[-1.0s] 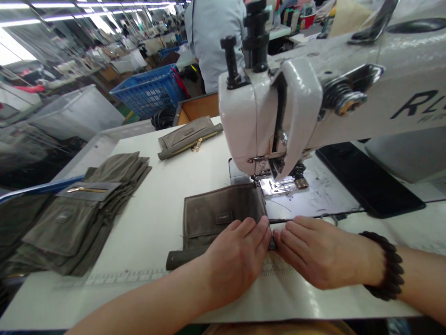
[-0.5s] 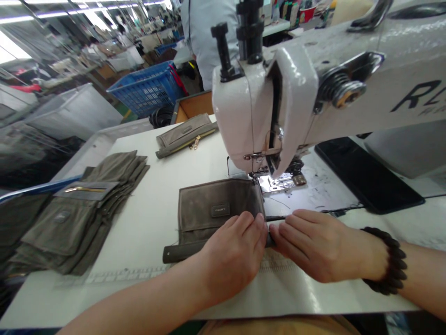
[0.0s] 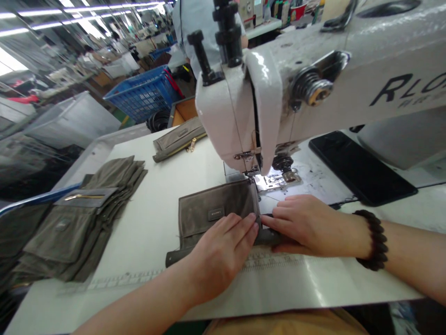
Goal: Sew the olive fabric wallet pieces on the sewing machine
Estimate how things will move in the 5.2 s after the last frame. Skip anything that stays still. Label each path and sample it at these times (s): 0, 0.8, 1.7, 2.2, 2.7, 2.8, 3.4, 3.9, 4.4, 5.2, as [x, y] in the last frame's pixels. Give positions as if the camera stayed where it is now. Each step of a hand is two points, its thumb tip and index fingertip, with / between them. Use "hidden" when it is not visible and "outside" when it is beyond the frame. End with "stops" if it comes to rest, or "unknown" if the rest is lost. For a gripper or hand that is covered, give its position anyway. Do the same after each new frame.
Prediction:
olive fabric wallet piece with zipper: [215, 218] [216, 219] [217, 206] [215, 199] [216, 197] [216, 197] [217, 191] [217, 184] stops
left hand: [244, 243]/[257, 228] [264, 242]/[262, 228] [257, 218]/[258, 206] [251, 218]/[257, 202] [252, 212]/[258, 203] [251, 210]/[258, 202] [250, 205]/[255, 196] [236, 190]/[247, 187] [246, 205]/[252, 198] [250, 200]/[249, 199]
right hand: [273, 246]/[264, 223] [277, 250]/[266, 224] [270, 215]/[266, 211] [273, 209]/[266, 207] [274, 209]/[267, 209] [273, 208]/[267, 208] [273, 201]/[267, 203] [270, 190]/[270, 190] [282, 204]/[278, 204] [274, 195]/[267, 201]

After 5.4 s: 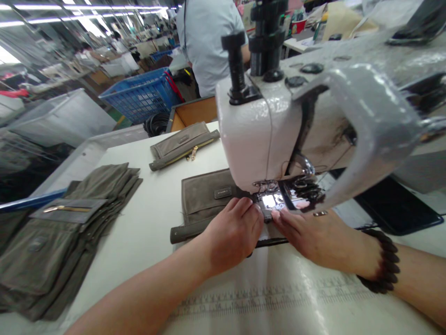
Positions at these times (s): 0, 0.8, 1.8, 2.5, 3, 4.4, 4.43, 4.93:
left hand: [259, 225]/[259, 217] [258, 213]/[256, 209] [262, 225]/[262, 218] [259, 224]/[259, 214] [257, 220]/[259, 207] [256, 215]/[257, 202] [256, 215]/[257, 202] [256, 219]/[258, 206]
right hand: [289, 223]/[279, 226] [288, 219]/[276, 220] [286, 222]/[275, 225] [284, 217]/[277, 220] [287, 215]/[277, 216] [282, 209]/[272, 207] [282, 209]/[272, 208] [283, 211]/[275, 213]

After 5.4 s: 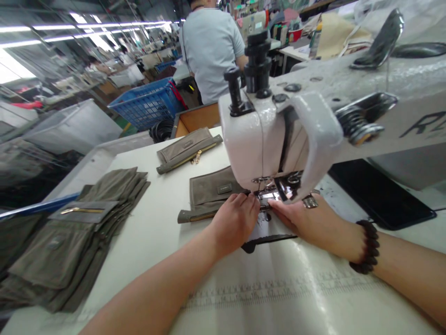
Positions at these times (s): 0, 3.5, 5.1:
olive fabric wallet piece with zipper: [222, 194] [189, 146] [189, 146]
left hand: [255, 212]/[257, 202] outside unknown
right hand: [279, 207]/[273, 208] [290, 240]/[285, 234] unknown

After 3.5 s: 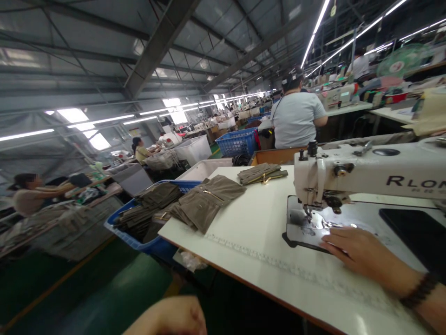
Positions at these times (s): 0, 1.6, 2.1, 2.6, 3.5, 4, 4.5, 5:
olive fabric wallet piece with zipper: [206, 197] [206, 197] [206, 197] [203, 195] [284, 259] [273, 273] [270, 266] [270, 265]

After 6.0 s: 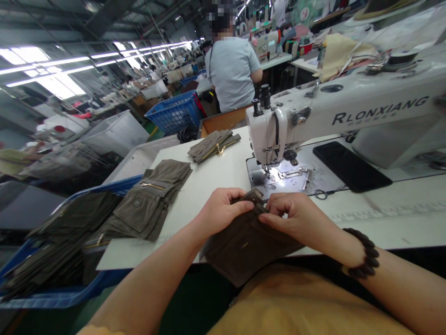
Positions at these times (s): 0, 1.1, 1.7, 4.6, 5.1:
olive fabric wallet piece with zipper: [246, 240] [242, 215] [250, 210] [255, 182] [252, 187]
left hand: [255, 207]/[256, 206] [257, 189]/[252, 195] [266, 187]/[263, 190] unknown
right hand: [260, 216]/[279, 227] [273, 209]/[262, 208] [283, 207]/[272, 206] [300, 187]/[288, 190] [278, 189]/[271, 190]

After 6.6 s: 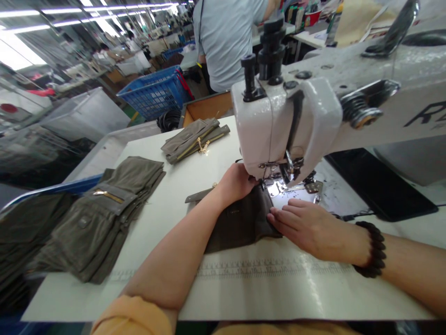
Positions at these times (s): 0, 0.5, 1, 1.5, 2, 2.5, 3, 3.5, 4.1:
olive fabric wallet piece with zipper: [238, 218] [236, 215] [237, 214] [235, 209] [235, 205] [230, 198] stops
right hand: [283, 226]/[268, 219] [281, 223]/[268, 215] [281, 227]/[267, 218] [277, 220]/[265, 213] [275, 213]/[266, 207] [277, 218]/[284, 216] [280, 221]/[275, 221] [283, 225]/[285, 231] [287, 232]/[283, 233]

